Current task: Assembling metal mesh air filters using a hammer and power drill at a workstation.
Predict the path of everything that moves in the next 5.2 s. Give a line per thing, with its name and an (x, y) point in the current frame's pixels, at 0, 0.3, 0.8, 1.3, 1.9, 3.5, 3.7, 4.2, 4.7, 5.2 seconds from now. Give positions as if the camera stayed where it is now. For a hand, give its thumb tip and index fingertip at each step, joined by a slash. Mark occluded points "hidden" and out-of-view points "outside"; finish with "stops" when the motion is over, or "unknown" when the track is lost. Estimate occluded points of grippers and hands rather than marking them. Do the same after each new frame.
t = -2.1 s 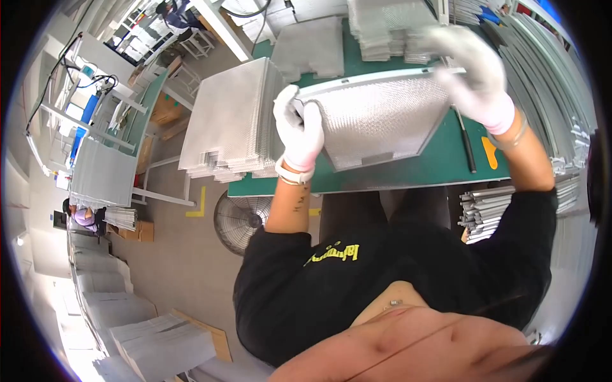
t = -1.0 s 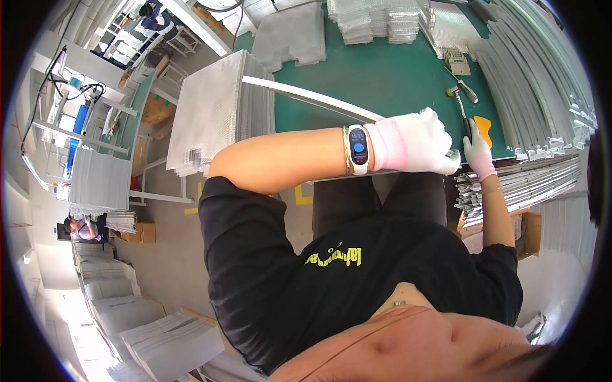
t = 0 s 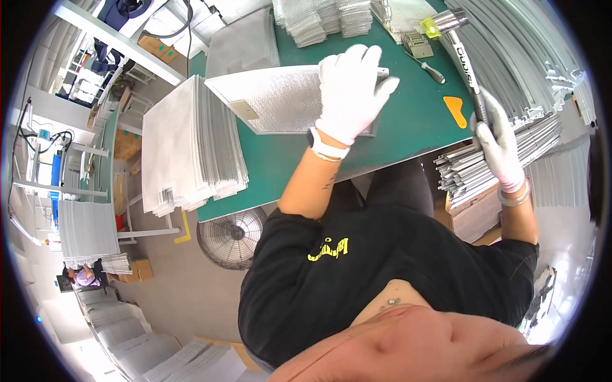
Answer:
framed metal mesh filter: (296, 99) (292, 100) (288, 104) (290, 107) (289, 106) (287, 98) (287, 97) (282, 96) (268, 104) (286, 101)
black-handled hammer: (467, 72) (433, 103) (395, 117) (454, 78) (521, 76) (415, 111) stops
power drill with gray feeder attachment: hidden hidden hidden hidden hidden (331, 30) (330, 26) (329, 19) (332, 22) (341, 15)
left hand: (387, 77)/(375, 51) (372, 76)/(371, 66) (367, 79)/(366, 72) (381, 94)/(363, 73) (382, 92)/(362, 64) (382, 77)/(375, 84) (383, 75)/(376, 79) (383, 81)/(386, 71) (387, 80)/(375, 80) (379, 88)/(368, 87)
right hand: (478, 124)/(475, 90) (433, 132)/(422, 118) (387, 145)/(377, 145) (464, 115)/(464, 76) (502, 104)/(501, 56) outside outside outside outside unknown

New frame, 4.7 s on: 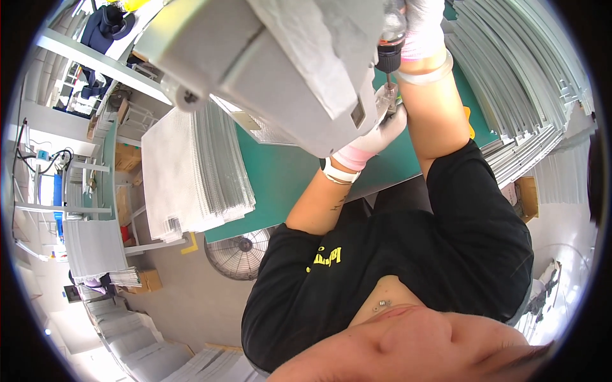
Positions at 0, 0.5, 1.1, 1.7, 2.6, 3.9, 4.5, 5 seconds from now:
framed metal mesh filter: (273, 131) (292, 128) (313, 179) (327, 179) (388, 212) (348, 187) (345, 177) (347, 177)
black-handled hammer: (426, 131) (426, 131) (426, 131) (426, 131) (426, 131) (426, 131) (392, 105) (352, 101)
power drill with gray feeder attachment: (349, 57) (336, 25) (363, 36) (373, 32) (338, 107) hidden hidden hidden
left hand: (399, 104)/(388, 104) (391, 113)/(381, 114) (325, 230)/(327, 224) (282, 142)/(269, 140) (371, 211)/(365, 199) (313, 133)/(295, 113) (319, 242)/(324, 237) (326, 250)/(330, 244)

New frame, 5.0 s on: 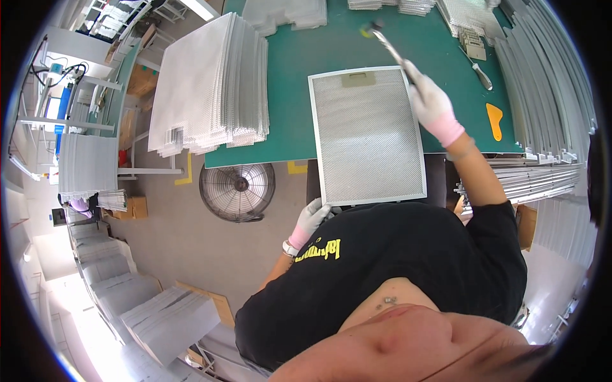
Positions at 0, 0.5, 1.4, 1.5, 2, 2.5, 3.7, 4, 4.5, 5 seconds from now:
framed metal mesh filter: (367, 136) (367, 140) (362, 116) (363, 97) (441, 166) hidden hidden hidden hidden hidden
black-handled hammer: (398, 57) (340, 84) (459, 94) stops
notched silver mesh sheet: (189, 84) (189, 84) (189, 84) (189, 84) (189, 84) (188, 77) (365, 98) (364, 94) (362, 93) (409, 121)
fine notched mesh sheet: (285, 11) (285, 11) (285, 11) (285, 11) (285, 11) (285, 11) (285, 11) outside outside (367, 16)
left hand: (327, 204)/(333, 199) (330, 207)/(333, 199) (309, 179)/(312, 173) (299, 177)/(298, 169) (292, 162)/(294, 141) (209, 117)/(181, 117) (375, 130)/(362, 120) (327, 3)/(305, 0) outside (390, 77)/(379, 63)
right hand: (413, 88)/(407, 61) (364, 99)/(346, 82) (468, 111)/(469, 88) (468, 102)/(480, 77) (530, 195)/(534, 181) unknown

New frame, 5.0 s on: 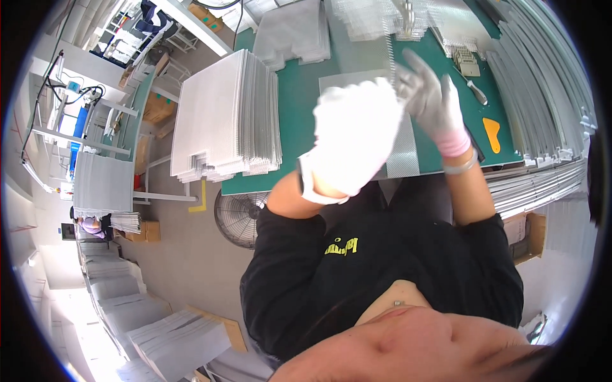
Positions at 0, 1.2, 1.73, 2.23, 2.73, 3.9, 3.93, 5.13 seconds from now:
fine notched mesh sheet: (359, 57) (369, 63) (353, 114) (355, 122) (357, 126) (364, 118) (364, 117) (370, 117)
coarse notched mesh sheet: outside outside outside hidden hidden (377, 14) (376, 13) outside
left hand: (384, 107)/(374, 95) (315, 126)/(324, 117) (335, 178)/(306, 157) (346, 171)/(312, 150) (348, 171)/(315, 153) (344, 148)/(339, 120) (346, 142)/(340, 114) (366, 14)/(355, 15)
right hand: (431, 74)/(405, 59) (428, 68)/(416, 54) (404, 152)/(405, 121) (405, 136)/(406, 115) (403, 142)/(404, 124) (432, 8)/outside (429, 9)/outside outside

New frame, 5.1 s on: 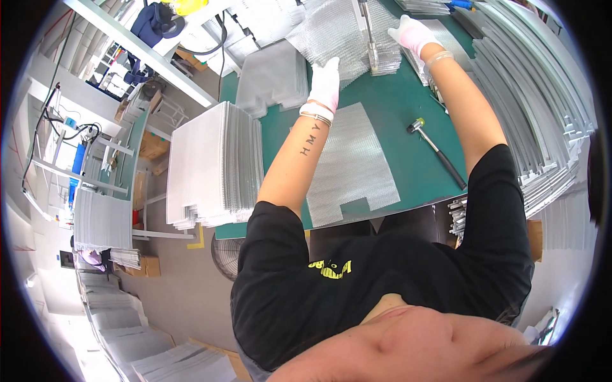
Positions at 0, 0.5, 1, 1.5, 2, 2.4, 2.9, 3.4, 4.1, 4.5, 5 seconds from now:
coarse notched mesh sheet: (344, 33) (345, 32) (348, 31) (345, 31) (310, 140) (333, 164) (337, 165) (336, 163) (324, 167) (324, 164) (331, 163)
fine notched mesh sheet: (272, 78) (272, 78) (272, 78) (272, 78) (272, 78) (272, 78) (272, 78) (272, 78) (260, 82) (255, 80) (242, 55)
left hand: (337, 58)/(329, 57) (314, 46)/(297, 45) (305, 34)/(305, 23) (286, 39)/(285, 27) (306, 205)/(283, 188) (322, 204)/(292, 186) (324, 200)/(297, 182) (324, 201)/(297, 180) (331, 199)/(322, 179) stops
right hand: (390, 31)/(403, 27) (386, 13)/(392, 0) (399, 9)/outside (405, 13)/(402, 4) (395, 159)/(394, 116) (385, 176)/(384, 154) (383, 176)/(383, 156) (384, 176)/(385, 159) (285, 82)/(299, 74) (263, 54)/(272, 44) (280, 13)/(278, 14)

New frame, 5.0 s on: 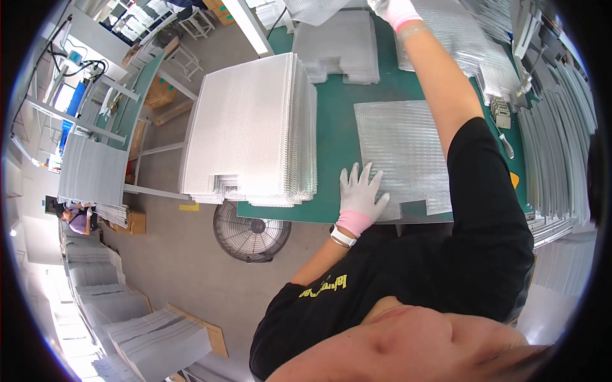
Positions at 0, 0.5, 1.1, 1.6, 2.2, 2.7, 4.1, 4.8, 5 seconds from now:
coarse notched mesh sheet: (402, 158) (400, 159) (432, 189) (432, 189) (432, 189) hidden hidden hidden hidden
fine notched mesh sheet: (323, 8) (332, 25) (302, 149) (258, 137) (436, 198) (431, 166) (425, 154) stops
fine notched mesh sheet: hidden hidden (261, 142) (247, 134) (245, 128) stops
notched silver mesh sheet: (499, 74) (499, 74) (499, 74) (499, 74) hidden hidden (500, 66) (501, 69) (495, 61)
left hand: (386, 194)/(379, 170) (382, 195)/(376, 167) (214, 226)/(201, 177) (206, 158)/(188, 144) (319, 218)/(285, 187) (385, 191)/(371, 166) (378, 193)/(376, 167) stops
right hand: outside (417, 25)/(403, 18) (367, 102)/(357, 71) (281, 151)/(305, 104) (437, 176)/(455, 126) (445, 182)/(450, 158) (491, 75)/(493, 79) (487, 73)/(494, 77) (489, 66)/(499, 74)

